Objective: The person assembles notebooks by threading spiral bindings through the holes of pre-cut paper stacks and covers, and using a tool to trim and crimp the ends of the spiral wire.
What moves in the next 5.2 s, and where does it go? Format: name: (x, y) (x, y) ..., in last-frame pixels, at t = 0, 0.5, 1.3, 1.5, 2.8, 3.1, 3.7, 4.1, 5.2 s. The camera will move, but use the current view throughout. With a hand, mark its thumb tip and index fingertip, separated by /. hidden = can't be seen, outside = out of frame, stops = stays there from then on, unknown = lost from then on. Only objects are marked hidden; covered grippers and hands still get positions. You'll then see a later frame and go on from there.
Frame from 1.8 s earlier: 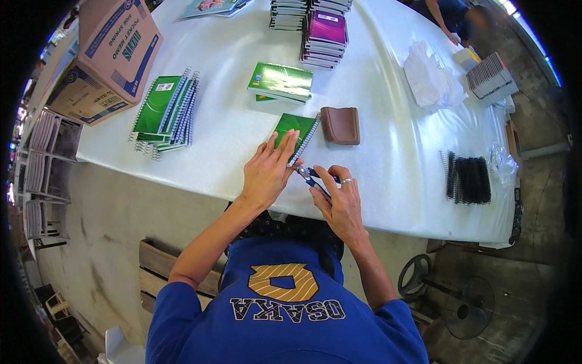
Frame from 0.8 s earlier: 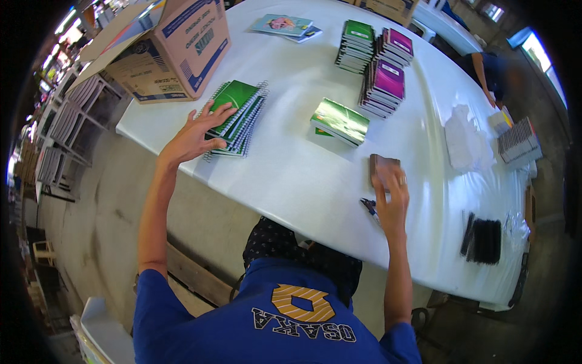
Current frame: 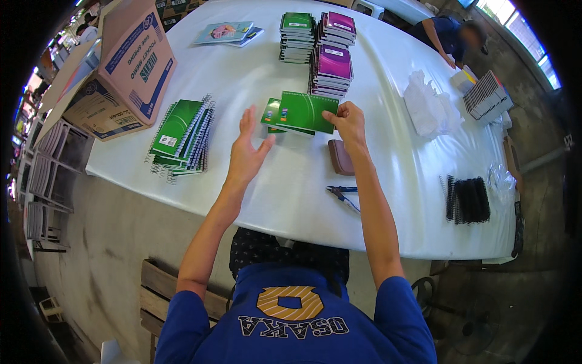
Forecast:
blue-handled cutting pliers: (344, 195) (344, 195) (344, 195) (344, 195) (344, 195) (382, 196) (394, 199) stops
brown leather pad: (340, 157) (340, 157) (340, 157) (340, 157) (340, 157) (340, 157) (340, 157) (340, 188) (337, 179)
green pocket notebook: (307, 112) (296, 189) (304, 193) (293, 193) (296, 197) (297, 198) (293, 197) (299, 198) (303, 189)
black spiral binding coil: hidden hidden (449, 187) (431, 174) (342, 206) (347, 207) (350, 218) (348, 207) (325, 188)
left hand: (273, 140)/(258, 106) (289, 187)/(261, 142) (312, 198)/(332, 175) (307, 196)/(317, 165) (326, 209)/(337, 182) (325, 213)/(340, 187) (323, 211)/(335, 188) (312, 205)/(324, 164) (300, 192)/(295, 134)
right hand: (323, 116)/(336, 117) (306, 198)/(310, 188) (451, 182)/(452, 182) (424, 165)/(422, 161) (354, 201)/(356, 197) (379, 207)/(381, 201) (338, 201)/(338, 196) (343, 192)/(330, 178) (341, 179)/(320, 172)

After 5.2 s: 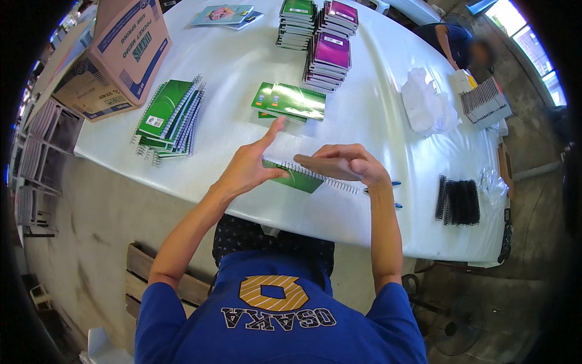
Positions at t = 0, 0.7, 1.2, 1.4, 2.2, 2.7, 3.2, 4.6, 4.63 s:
blue-handled cutting pliers: (394, 194) (394, 194) (394, 194) (394, 194) (336, 208) (320, 198) (303, 193) (383, 185) (383, 185)
brown leather pad: (327, 167) (308, 165) (326, 136) stops
green pocket notebook: (292, 176) (290, 176) (289, 177) (286, 173) (298, 158) (298, 155) (292, 159) (168, 99) (168, 99)
black spiral binding coil: (315, 176) (299, 174) (295, 174) (289, 165) (311, 163) (309, 158) (303, 161) hidden hidden
left hand: (288, 178)/(287, 119) (286, 177)/(273, 123) (274, 169)/(284, 137) (279, 170)/(291, 151) (303, 182)/(302, 153) (300, 176)/(299, 149) (285, 172)/(292, 142) (176, 84)/(169, 52) (186, 88)/(180, 54)
right hand: (332, 167)/(310, 159) (315, 161)/(303, 158) (302, 166)/(311, 147) (294, 175)/(296, 163) (338, 194)/(341, 183) (313, 210)/(320, 192) (317, 200)/(310, 192) (313, 98)/(334, 103) (312, 98)/(332, 105)

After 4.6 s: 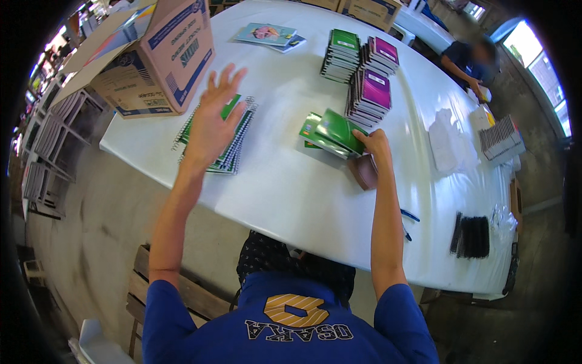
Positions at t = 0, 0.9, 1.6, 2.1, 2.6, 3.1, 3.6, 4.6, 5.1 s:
brown leather pad: (363, 171) (363, 171) (363, 171) (363, 171) (363, 171) (363, 171) (363, 171) (372, 207) (368, 199)
green pocket notebook: (343, 131) (348, 209) (330, 210) (328, 205) (329, 207) (328, 206) (326, 209) (336, 208) (340, 205)
black spiral binding coil: hidden hidden (454, 218) (388, 213) (377, 213) (369, 214) (369, 223) (367, 219) (361, 212)
left hand: (243, 107)/(242, 71) (349, 217)/(366, 175) (342, 214)/(354, 196) (345, 211)/(357, 189) (347, 212)/(361, 189) (348, 213)/(361, 189) (347, 228)/(363, 210) (339, 210)/(347, 180) (337, 207)/(351, 161)
right hand: (350, 132)/(367, 140) (336, 213)/(344, 202) (455, 219)/(458, 220) (391, 215)/(391, 207) (363, 215)/(367, 206) (365, 219)/(365, 210) (379, 214)/(373, 207) (391, 211)/(367, 197) (378, 207)/(354, 194)

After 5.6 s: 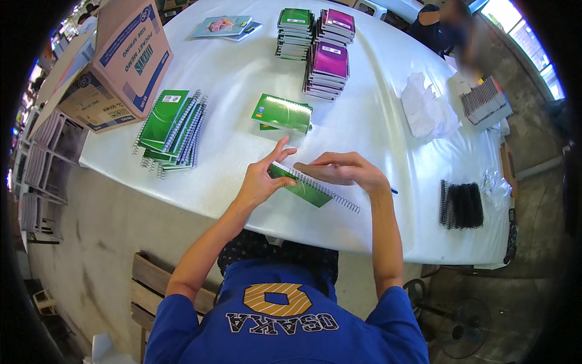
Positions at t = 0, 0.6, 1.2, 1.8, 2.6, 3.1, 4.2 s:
blue-handled cutting pliers: (394, 191) (394, 191) (394, 191) (374, 191) (335, 205) (327, 214) (383, 195)
brown leather pad: (324, 173) (325, 162) (321, 155) stops
green pocket notebook: (300, 185) (301, 184) (289, 182) (319, 167) (325, 161) (325, 163) (168, 114)
black spiral binding coil: (317, 186) (312, 183) (299, 180) (331, 179) (335, 170) (334, 172) (188, 115)
left hand: (297, 186)/(283, 134) (291, 180)/(293, 147) (288, 184)/(299, 161) (311, 197)/(328, 178) (317, 189)/(326, 161) (316, 186)/(326, 161) (199, 135)/(200, 104)
right hand: (333, 177)/(312, 166) (322, 175)/(322, 158) (299, 186)/(303, 172) (366, 198)/(377, 183) (325, 208)/(338, 195) (323, 212)/(327, 205) (305, 117)/(318, 121)

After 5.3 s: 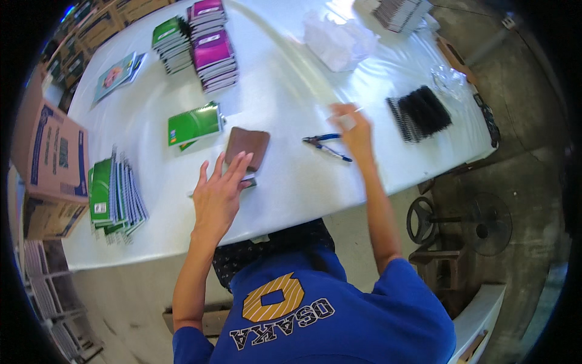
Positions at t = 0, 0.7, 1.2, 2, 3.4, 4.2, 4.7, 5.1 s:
brown leather pad: (246, 148) (246, 148) (246, 148) (246, 148) (267, 172) (255, 141) (255, 141) (277, 138)
green pocket notebook: (229, 187) (234, 184) (226, 187) (224, 188) (234, 190) (229, 187) (222, 194) (217, 196)
black spiral binding coil: hidden (390, 100) (274, 161) (268, 165) (287, 195) (266, 175) (286, 187) (278, 187)
left hand: (244, 182)/(249, 153) (246, 181)/(251, 152) (253, 176)/(251, 149) (256, 180)/(259, 151) (243, 194)/(239, 176) (242, 188)/(242, 163) (260, 196)/(259, 168) (259, 199)/(264, 161)
right hand: (333, 126)/(334, 114) (391, 98)/(393, 96) (266, 168)/(262, 159) (267, 164)/(269, 161) (270, 188)/(271, 165) (264, 176)/(258, 166) (273, 166)/(266, 157) (286, 129)/(275, 128)

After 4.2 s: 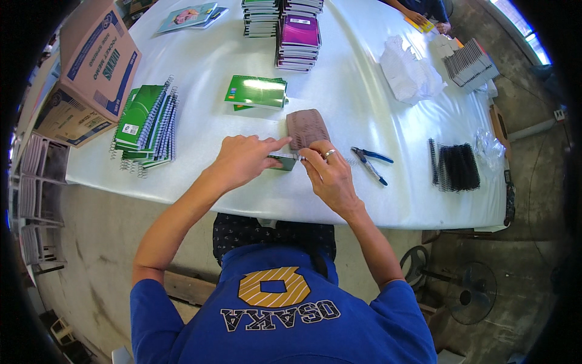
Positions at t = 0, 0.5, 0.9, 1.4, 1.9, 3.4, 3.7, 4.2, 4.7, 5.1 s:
blue-handled cutting pliers: (370, 162) (370, 162) (370, 162) (370, 162) (370, 162) (370, 162) (370, 162) (370, 162) (371, 164) (290, 182)
brown leather pad: (307, 129) (307, 129) (328, 135) (316, 131) (298, 148) (281, 141) (286, 131) (292, 121) (311, 122) (311, 122)
green pocket notebook: (268, 162) (261, 165) (257, 165) (259, 164) (266, 162) (265, 151) (271, 150) (269, 154) (255, 122) (267, 138)
black spiral binding coil: (307, 164) (319, 183) (313, 180) (312, 178) (325, 170) (283, 151) (284, 145) (277, 151) (260, 123) (278, 140)
left hand: (277, 168)/(285, 144) (292, 181)/(300, 156) (291, 184)/(309, 151) (290, 184)/(304, 159) (274, 166)/(279, 119) (265, 152)/(232, 102) (264, 152)/(237, 103) (257, 149)/(260, 117) (258, 146)/(255, 117) (272, 160)/(266, 131)
right hand: (304, 164)/(304, 153) (314, 159)/(310, 147) (337, 129)/(328, 125) (312, 148)/(321, 127) (316, 158)/(299, 147) (301, 143)/(285, 135) (304, 137)/(281, 129) (309, 139)/(298, 123) (375, 175)/(383, 160) (291, 190)/(298, 167)

